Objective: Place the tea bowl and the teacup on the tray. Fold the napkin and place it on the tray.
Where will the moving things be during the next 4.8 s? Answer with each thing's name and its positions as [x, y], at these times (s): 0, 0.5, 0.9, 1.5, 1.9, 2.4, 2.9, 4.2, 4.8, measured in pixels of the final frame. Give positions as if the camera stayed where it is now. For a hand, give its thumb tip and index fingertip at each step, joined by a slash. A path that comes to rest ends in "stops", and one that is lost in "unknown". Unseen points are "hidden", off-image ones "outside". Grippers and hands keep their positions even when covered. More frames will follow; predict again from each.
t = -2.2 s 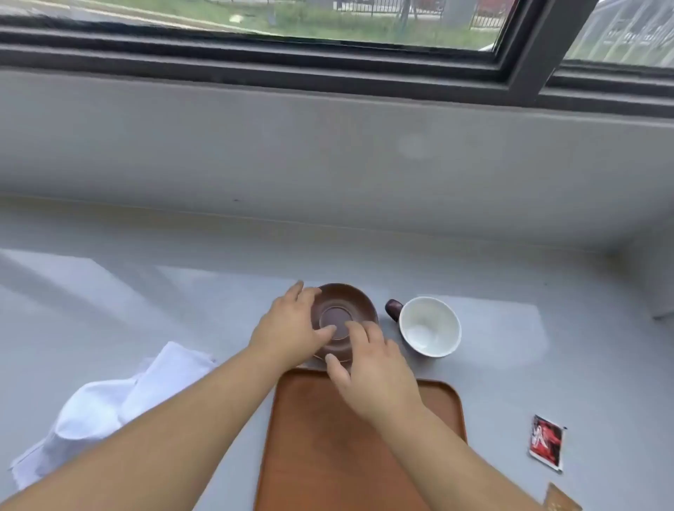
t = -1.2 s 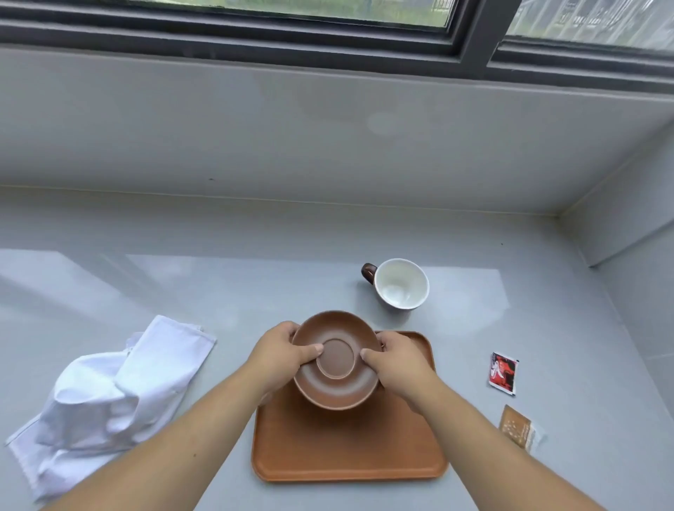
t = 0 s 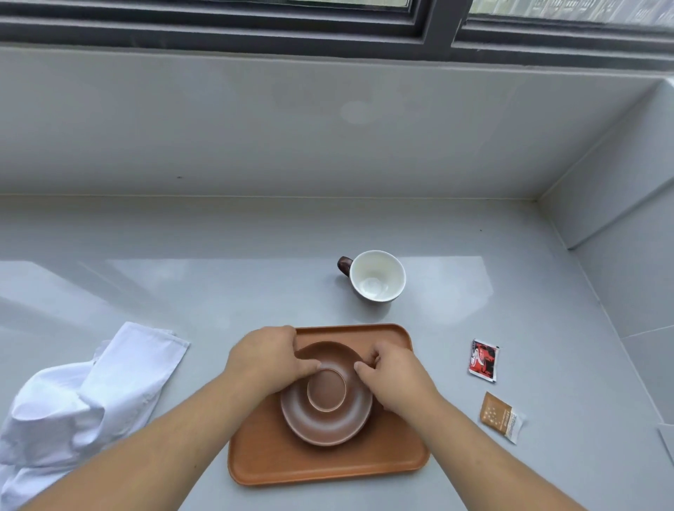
brown saucer: [326, 392] [320, 405] stops
brown teacup with white interior: [376, 277] [377, 276] [367, 283] [329, 376] [329, 391] [325, 390] [305, 401] stops
white cloth napkin: [84, 406] [84, 406] [84, 406] [84, 406] [84, 406] [84, 406] [84, 406] [158, 395] [109, 350]
left hand: [319, 361]/[288, 354] [342, 277]/[349, 256] [334, 289]/[333, 278] [291, 389]/[286, 381] [294, 405]/[286, 398] [293, 407]/[285, 400] [221, 394]/[214, 365] [51, 406]/[56, 392] outside
right hand: [360, 362]/[374, 367] [393, 286]/[397, 288] [387, 297]/[382, 291] [356, 382]/[348, 369] [357, 395]/[351, 382] [355, 392]/[350, 381] [297, 343]/[296, 321] [101, 383]/[112, 378] [51, 252]/[52, 253]

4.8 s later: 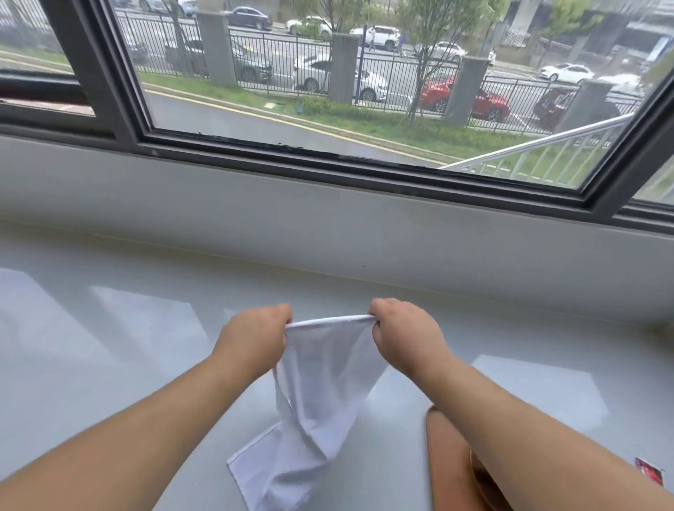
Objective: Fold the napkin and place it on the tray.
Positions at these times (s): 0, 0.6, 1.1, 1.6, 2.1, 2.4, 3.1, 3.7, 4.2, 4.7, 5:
white cloth napkin: [316, 395] [370, 224] [342, 358] [309, 414] [315, 420] [321, 418] [327, 415] [323, 408] [320, 397] [325, 386] [325, 381]
left hand: [273, 325]/[283, 323] [250, 140]/[253, 146] [221, 408]/[236, 408] outside [213, 450]/[214, 461] [229, 386]/[230, 393] [247, 349]/[235, 360] [260, 404]/[250, 397] [242, 456]/[250, 424] [240, 392]/[238, 399] [242, 363]/[230, 373]
right hand: [383, 320]/[376, 320] [535, 152]/[517, 159] [477, 407]/[462, 402] outside [421, 428]/[425, 439] [417, 386]/[421, 396] [405, 356]/[406, 361] [390, 399]/[392, 391] [415, 435]/[410, 434] [417, 381]/[412, 380] [408, 353]/[405, 350]

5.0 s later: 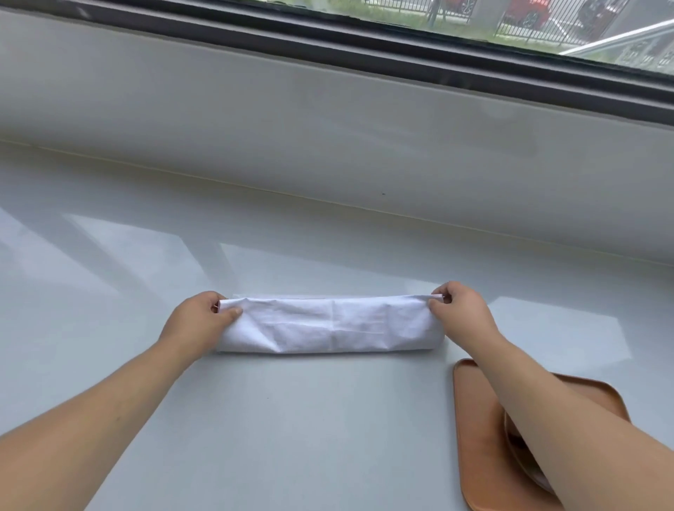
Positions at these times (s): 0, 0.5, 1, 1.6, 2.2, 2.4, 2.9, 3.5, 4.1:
white cloth napkin: [333, 325] [332, 319] [333, 325] [314, 350] [303, 358] [312, 366] [362, 434] [356, 394] [356, 356]
left hand: [235, 309]/[220, 322] [238, 301]/[226, 300] [230, 320]/[227, 319] [212, 392]/[211, 393] [220, 447]/[212, 435] [236, 454]/[225, 460] [329, 467]/[335, 469] [325, 456]/[325, 453] [337, 423]/[340, 422]
right hand: [437, 302]/[434, 298] [425, 294]/[431, 295] [356, 354]/[357, 335] [302, 443]/[302, 398] [332, 469]/[324, 426] [331, 470]/[322, 425] outside/[365, 505] [378, 410]/[382, 421] [373, 315]/[364, 312]

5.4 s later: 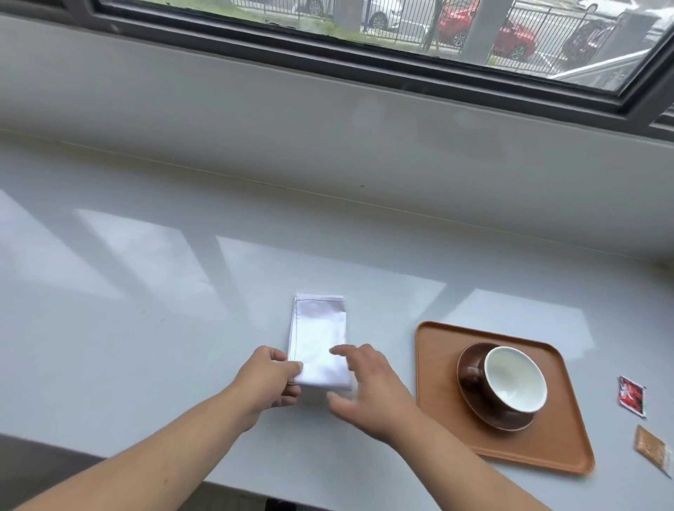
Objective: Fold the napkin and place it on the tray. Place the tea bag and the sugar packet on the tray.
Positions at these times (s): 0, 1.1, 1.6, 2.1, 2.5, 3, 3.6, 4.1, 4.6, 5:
white cloth napkin: [319, 340] [320, 330] [318, 336] [374, 326] [403, 384] [426, 409] [429, 415] [432, 418] [420, 413] [420, 413]
left hand: [299, 365]/[287, 362] [297, 318]/[283, 333] [301, 322]/[295, 289] [369, 307]/[363, 316] [406, 383]/[387, 389] [436, 411]/[411, 420] [440, 426]/[412, 429] [449, 392]/[412, 402] [572, 363]/[568, 339] [651, 419]/[647, 384]
right hand: [334, 395]/[333, 354] [331, 302]/[347, 308] [333, 313]/[338, 314] [387, 301]/[392, 294] [432, 356]/[429, 348] [453, 372]/[452, 365] [427, 373]/[449, 375] [432, 356]/[448, 351] [629, 374]/[633, 354] outside

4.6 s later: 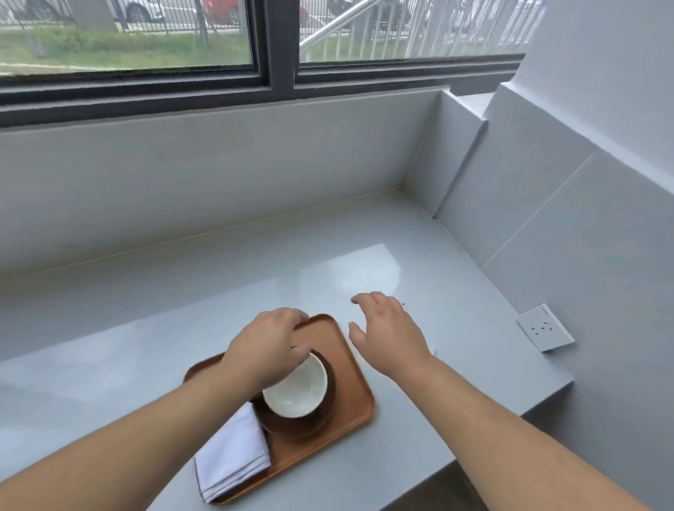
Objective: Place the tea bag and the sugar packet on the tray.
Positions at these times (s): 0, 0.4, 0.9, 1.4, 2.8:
red tea bag packet: [396, 317] [396, 317] [400, 319] [351, 305] [304, 337]
brown and white sugar packet: [418, 354] [418, 354] [415, 353] [400, 332] [323, 329]
left hand: [307, 341]/[306, 315] [398, 339]/[393, 307] [406, 325]/[392, 306] [351, 298]/[347, 302] [303, 330]/[288, 320]
right hand: [353, 323]/[355, 300] [426, 352]/[434, 337] [419, 353]/[427, 344] [418, 335]/[412, 332] [320, 317]/[333, 306]

